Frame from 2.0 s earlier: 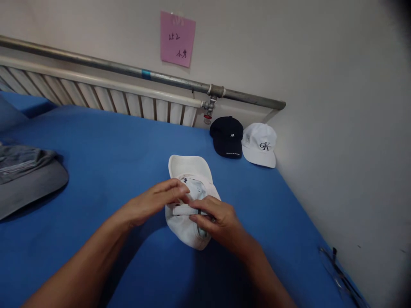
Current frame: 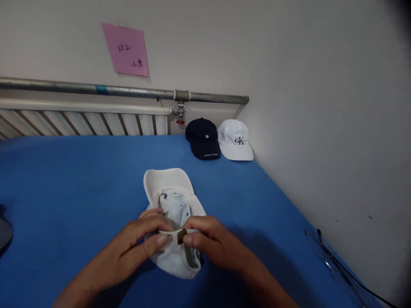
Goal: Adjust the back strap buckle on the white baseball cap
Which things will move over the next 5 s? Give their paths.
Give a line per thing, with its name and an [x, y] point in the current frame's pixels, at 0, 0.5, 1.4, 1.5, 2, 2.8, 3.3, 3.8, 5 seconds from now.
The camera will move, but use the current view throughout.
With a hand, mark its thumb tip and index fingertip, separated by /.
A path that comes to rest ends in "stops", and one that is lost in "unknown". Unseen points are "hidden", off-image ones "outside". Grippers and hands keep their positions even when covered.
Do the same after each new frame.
white baseball cap with brass buckle: [175, 221] [168, 232] [166, 232] [166, 231] [165, 227] [165, 230] [159, 229] stops
left hand: [166, 234]/[173, 240] [153, 249]/[149, 256] [154, 244]/[168, 234] [154, 232]/[166, 228] [161, 246]/[170, 236] [157, 238]/[153, 234] [153, 235]/[153, 229] [164, 241]/[155, 234] [166, 233]/[153, 230]
right hand: [184, 239]/[189, 248] [185, 231]/[187, 239] [196, 248]/[184, 247] [197, 248]/[184, 248] [195, 243]/[183, 245] [194, 234]/[184, 212] [168, 240]/[163, 237] [176, 240]/[181, 243] [174, 233]/[171, 238]

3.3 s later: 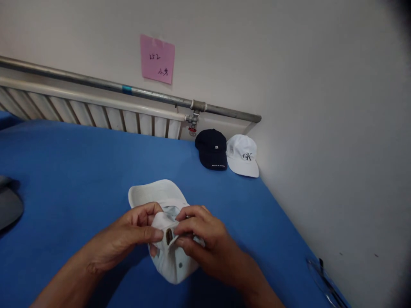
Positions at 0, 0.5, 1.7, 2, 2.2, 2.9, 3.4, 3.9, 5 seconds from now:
white baseball cap with brass buckle: [170, 228] [171, 231] [170, 229] [170, 229] [172, 229] [175, 234] [174, 234] [177, 230] [179, 248]
left hand: [165, 234]/[164, 228] [173, 241]/[163, 234] [176, 234]/[162, 229] [177, 234]/[164, 229] [173, 231]/[161, 228] [170, 237]/[162, 232] [173, 245]/[163, 232] [172, 235]/[177, 221] unknown
right hand: [177, 241]/[173, 237] [183, 243]/[189, 247] [182, 236]/[180, 240] [180, 237]/[178, 240] [191, 229]/[186, 223] [180, 244]/[177, 223] [180, 237]/[178, 231] [189, 236]/[187, 234] [208, 245]/[205, 238]

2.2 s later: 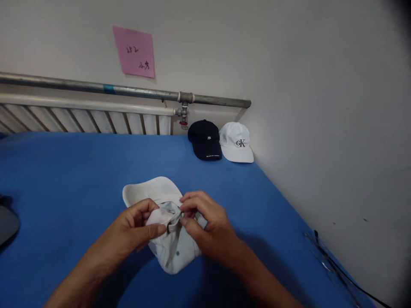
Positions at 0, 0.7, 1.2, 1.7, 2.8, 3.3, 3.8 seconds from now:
white baseball cap with brass buckle: [167, 222] [170, 227] [169, 227] [172, 223] [174, 239] [172, 241] [139, 227]
left hand: [167, 224]/[157, 223] [164, 230]/[158, 227] [168, 237]/[159, 227] [167, 228]/[171, 214] unknown
right hand: [186, 219]/[179, 214] [176, 235]/[171, 216] [176, 229]/[174, 223] [185, 227]/[182, 225] [202, 232]/[200, 227] [210, 212]/[206, 204] [204, 232]/[192, 215]

